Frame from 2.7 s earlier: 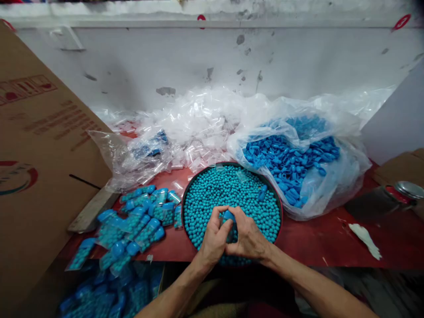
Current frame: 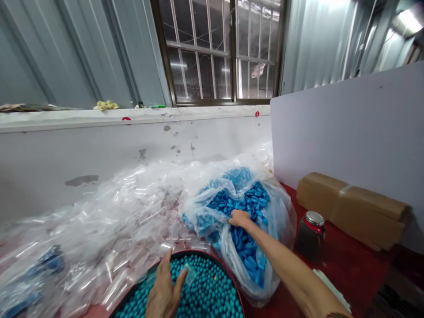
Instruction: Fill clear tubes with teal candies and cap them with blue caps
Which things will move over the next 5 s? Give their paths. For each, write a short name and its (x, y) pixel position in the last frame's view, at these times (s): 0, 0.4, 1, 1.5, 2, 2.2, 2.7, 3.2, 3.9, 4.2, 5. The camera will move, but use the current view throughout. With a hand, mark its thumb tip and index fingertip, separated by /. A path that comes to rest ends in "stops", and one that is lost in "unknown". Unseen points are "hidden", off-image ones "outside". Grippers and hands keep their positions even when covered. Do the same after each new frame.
plastic bag of blue caps: (240, 225) (235, 219) (233, 215) (235, 218) (235, 214) (236, 214) (246, 222) (247, 208) stops
left hand: (186, 255)/(172, 240) (209, 231)/(196, 222) (213, 231)/(200, 224) (216, 231)/(203, 223) (218, 223)/(208, 215) (212, 225)/(209, 209) (202, 232)/(204, 221) (160, 264)/(160, 258) (156, 295)/(155, 286) outside outside
right hand: (232, 221)/(231, 221) (254, 171)/(267, 163) (244, 176)/(245, 177) (225, 177)/(222, 179) (276, 153)/(272, 156) (251, 168)/(253, 158) (241, 198)/(239, 196) (192, 276)/(189, 267) (170, 287)/(163, 279) (181, 307)/(167, 307) outside

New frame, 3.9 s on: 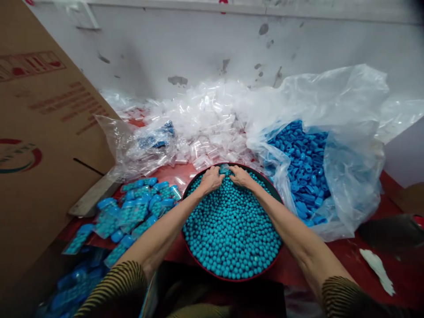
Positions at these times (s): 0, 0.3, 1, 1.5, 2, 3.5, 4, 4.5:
bunch of capped candy tubes: (142, 219) (142, 219) (142, 219) (138, 223) (126, 225) hidden hidden hidden
left hand: (223, 175)/(221, 170) (226, 198)/(228, 190) (227, 202)/(230, 193) (178, 209)/(180, 197) (160, 222)/(164, 214) (207, 152)/(208, 150) (224, 146)/(224, 139) (224, 175)/(224, 163)
right hand: (230, 176)/(226, 169) (237, 189)/(227, 184) (226, 226)/(219, 222) (235, 219)/(230, 214) (235, 219)/(230, 216) (233, 143)/(233, 141) (228, 148)/(227, 144) (229, 177)/(225, 170)

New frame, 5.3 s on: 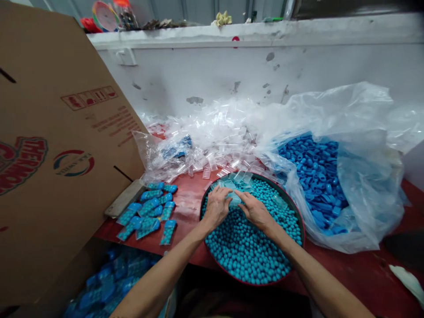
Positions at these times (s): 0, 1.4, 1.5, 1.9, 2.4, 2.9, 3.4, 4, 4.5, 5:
stack of clear tubes: (234, 200) (236, 207) (237, 211) (243, 225) (239, 223) (248, 240) (240, 242) (247, 252) (248, 238) (246, 240)
left hand: (231, 198)/(234, 192) (235, 213)/(235, 205) (240, 218)/(240, 207) (243, 232)/(245, 227) (238, 227)/(241, 218) (253, 245)/(254, 239) (244, 253)/(243, 235) (248, 272)/(247, 242) (245, 251)/(247, 227) (247, 253)/(248, 228)
right hand: (240, 204)/(233, 191) (242, 204)/(239, 199) (243, 214)/(240, 208) (248, 226)/(244, 223) (260, 221)/(255, 212) (255, 235)/(247, 224) (248, 243)/(244, 229) (253, 216)/(252, 207) (253, 228)/(243, 220) (277, 203)/(273, 201)

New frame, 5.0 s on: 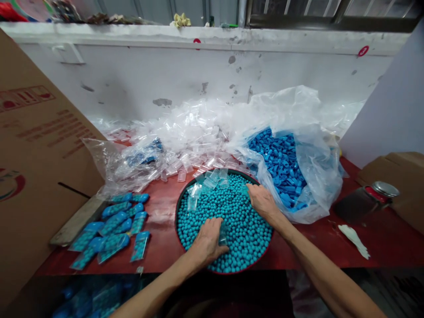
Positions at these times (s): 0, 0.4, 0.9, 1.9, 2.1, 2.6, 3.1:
left hand: (225, 247)/(225, 222) (225, 248)/(229, 223) (233, 251)/(227, 218) unknown
right hand: (249, 193)/(246, 192) (228, 221)/(219, 215) (230, 210)/(224, 206) (225, 226)/(227, 231) (225, 228)/(227, 232) (228, 229)/(228, 234) (233, 209)/(228, 203)

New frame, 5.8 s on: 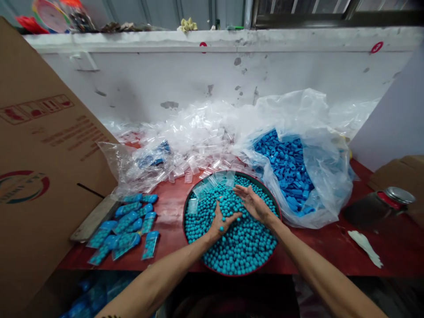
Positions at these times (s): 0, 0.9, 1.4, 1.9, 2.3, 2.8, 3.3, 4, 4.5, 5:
stack of clear tubes: hidden (216, 210) (233, 231) (231, 230) (229, 232) (217, 230) (223, 241) (198, 217) (212, 209) (220, 212)
clear plastic tube: (192, 206) (192, 206) (192, 206) (192, 206) (192, 206) (192, 206) (192, 206) (196, 202) (219, 208) hidden
right hand: (247, 187)/(233, 189) (233, 226)/(227, 217) (239, 226)/(232, 210) (239, 230)/(237, 217) (237, 228)/(234, 218) (230, 246)/(222, 239) (233, 243)/(227, 246) (200, 208)/(194, 200) (228, 206)/(220, 201) (228, 217)/(220, 212)

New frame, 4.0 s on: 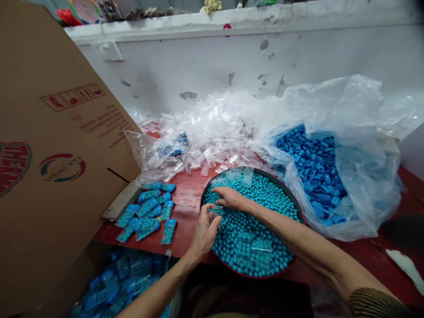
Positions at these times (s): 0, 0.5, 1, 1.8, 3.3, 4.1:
stack of clear tubes: (215, 212) (230, 205) (238, 209) (239, 209) (245, 207) (242, 204)
clear plastic tube: (213, 196) (238, 205) hidden hidden hidden hidden
left hand: (219, 216)/(217, 207) (230, 209)/(231, 203) (230, 209)/(233, 207) (244, 222)/(237, 213) (242, 215)/(246, 202) (238, 218)/(242, 201)
right hand: (216, 202)/(210, 194) (247, 204)/(239, 198) (245, 215)/(238, 209) (244, 214)/(244, 212) (250, 195)/(246, 197) (247, 194)/(244, 190)

